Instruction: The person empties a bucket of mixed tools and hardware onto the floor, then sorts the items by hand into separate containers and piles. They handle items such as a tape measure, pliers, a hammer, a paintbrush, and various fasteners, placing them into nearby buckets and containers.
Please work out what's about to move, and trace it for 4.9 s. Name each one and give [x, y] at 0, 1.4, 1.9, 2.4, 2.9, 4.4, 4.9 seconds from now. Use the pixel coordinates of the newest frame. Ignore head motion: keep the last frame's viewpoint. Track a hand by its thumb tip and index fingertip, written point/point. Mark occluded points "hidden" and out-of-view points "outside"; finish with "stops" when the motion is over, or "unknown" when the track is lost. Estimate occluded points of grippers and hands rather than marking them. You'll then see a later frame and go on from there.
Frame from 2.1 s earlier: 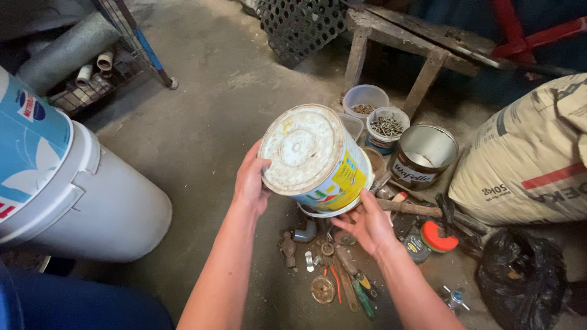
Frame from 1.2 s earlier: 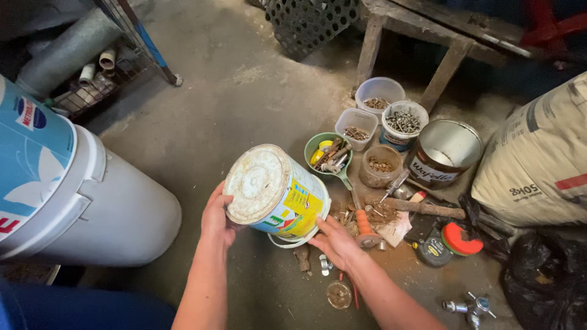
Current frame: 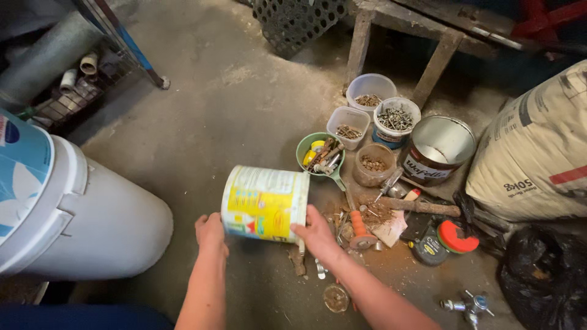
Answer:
white bucket with yellow and blue label: [266, 204] [275, 202] [266, 242] [265, 224] [266, 219] [272, 187] [281, 191]
left hand: [218, 213]/[210, 213] [241, 210]/[234, 213] [230, 182]/[218, 182] [200, 170]/[188, 163] [211, 173]/[202, 165] [255, 203]/[247, 202] [248, 192]/[220, 189]
right hand: [293, 225]/[294, 211] [331, 243]/[312, 216] [294, 253]/[299, 245] [314, 229]/[296, 234] [313, 226]/[294, 230] [353, 250]/[354, 222] [361, 247]/[359, 240]

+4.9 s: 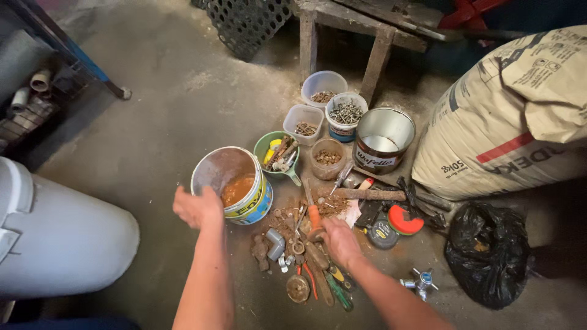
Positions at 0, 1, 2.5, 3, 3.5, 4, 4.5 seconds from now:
chisel with orange grip and hand guard: [315, 217] [325, 182] [219, 165] [195, 191] [211, 195] stops
left hand: [207, 191]/[179, 190] [325, 194]/[316, 165] [213, 151]/[203, 143] [206, 188]/[174, 183] [220, 193]/[191, 186] [220, 193]/[190, 180] [230, 195]/[195, 179]
right hand: [320, 233]/[319, 227] [329, 168]/[321, 169] [360, 216]/[362, 213] [350, 220]/[351, 217] [349, 223]/[351, 222] [367, 202]/[367, 202] [396, 207]/[391, 189]

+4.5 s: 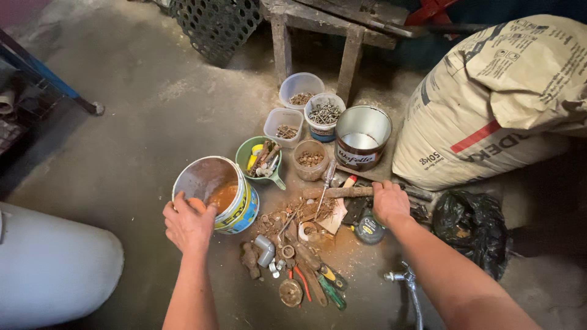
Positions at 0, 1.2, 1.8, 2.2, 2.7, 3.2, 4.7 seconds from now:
thick rusty metal rod: [347, 192] [341, 195] [335, 200] [324, 218] [296, 223] [283, 198] [200, 177]
left hand: [214, 206]/[178, 193] [221, 208]/[182, 193] [253, 185]/[220, 156] [295, 190]/[285, 173] [297, 191]/[292, 188] [274, 173]/[275, 177] [182, 161]/[166, 164]
right hand: [382, 202]/[376, 185] [380, 197]/[377, 192] [362, 189]/[360, 186] [318, 174]/[325, 171] [305, 149]/[304, 156] [294, 218]/[305, 201] [329, 209]/[330, 202]

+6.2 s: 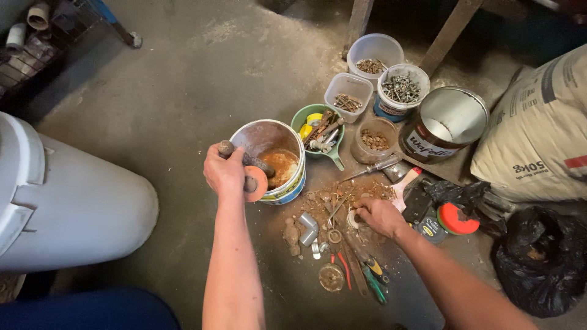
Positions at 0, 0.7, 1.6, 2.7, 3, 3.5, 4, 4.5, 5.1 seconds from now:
clear-handled screwdriver: [374, 168] [374, 168] [374, 168] [374, 168] [374, 168] [371, 174] [365, 184] [360, 185] [396, 184]
left hand: [240, 148]/[227, 147] [238, 157]/[224, 153] [221, 149]/[187, 136] [366, 188]/[368, 163] [350, 193]/[350, 169] [337, 193]/[336, 169] [345, 189]/[343, 166] [333, 194]/[330, 170] [339, 195]/[337, 175]
right hand: [359, 211]/[358, 206] [360, 214]/[357, 208] [367, 221]/[366, 217] [426, 201]/[423, 194] [412, 179]/[412, 168] [382, 166]/[388, 160] [381, 191]/[380, 187] [374, 192]/[368, 180] [397, 181]/[397, 176]

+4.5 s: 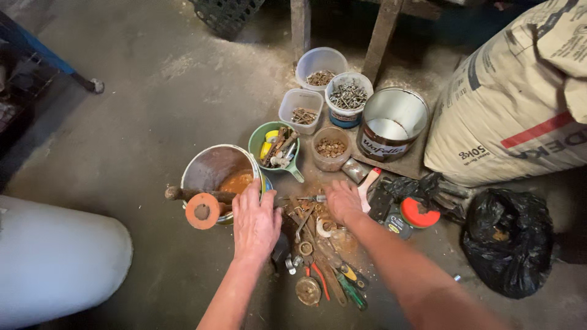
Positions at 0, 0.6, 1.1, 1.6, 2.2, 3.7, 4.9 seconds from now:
clear-handled screwdriver: [314, 198] [342, 189] [356, 188] [308, 175] [201, 148] hidden hidden
left hand: [278, 212]/[271, 190] [284, 212]/[279, 193] [284, 212]/[279, 193] [315, 192]/[305, 168] [217, 151]/[200, 145] [217, 197]/[218, 193] [220, 184]/[222, 178]
right hand: [332, 202]/[326, 190] [348, 189]/[350, 183] [357, 190]/[367, 189] [304, 180]/[315, 165] [346, 204]/[344, 202] [352, 194]/[345, 187] [372, 179]/[374, 181]

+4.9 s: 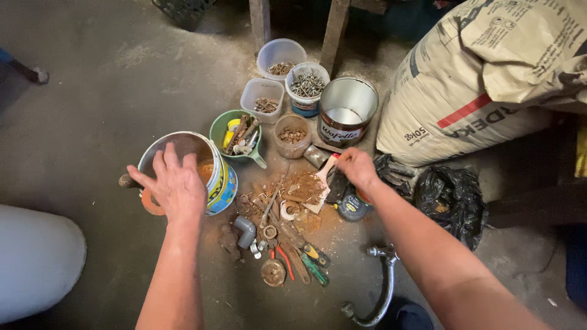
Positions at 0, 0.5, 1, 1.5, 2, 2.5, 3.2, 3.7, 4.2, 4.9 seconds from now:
rusty blade with wooden handle: [400, 169] [378, 156] [364, 160] [311, 207] [290, 226] [292, 228] [276, 241] [275, 209] [274, 193] [193, 161]
left hand: [187, 167]/[189, 161] [213, 154]/[213, 146] [239, 162]/[240, 152] [271, 186]/[270, 181] [235, 202]/[236, 200] [249, 223]/[243, 216] [254, 210]/[253, 212] [235, 209]/[238, 212] [213, 216]/[213, 217] [201, 216]/[202, 218]
right hand: [336, 162]/[339, 164] [379, 168]/[377, 159] [370, 162]/[373, 161] [314, 203]/[316, 201] [289, 241]/[299, 227] [299, 233]/[296, 237] [281, 253]/[278, 252] [277, 223]/[278, 220] [272, 206]/[275, 196] [206, 160]/[201, 147]

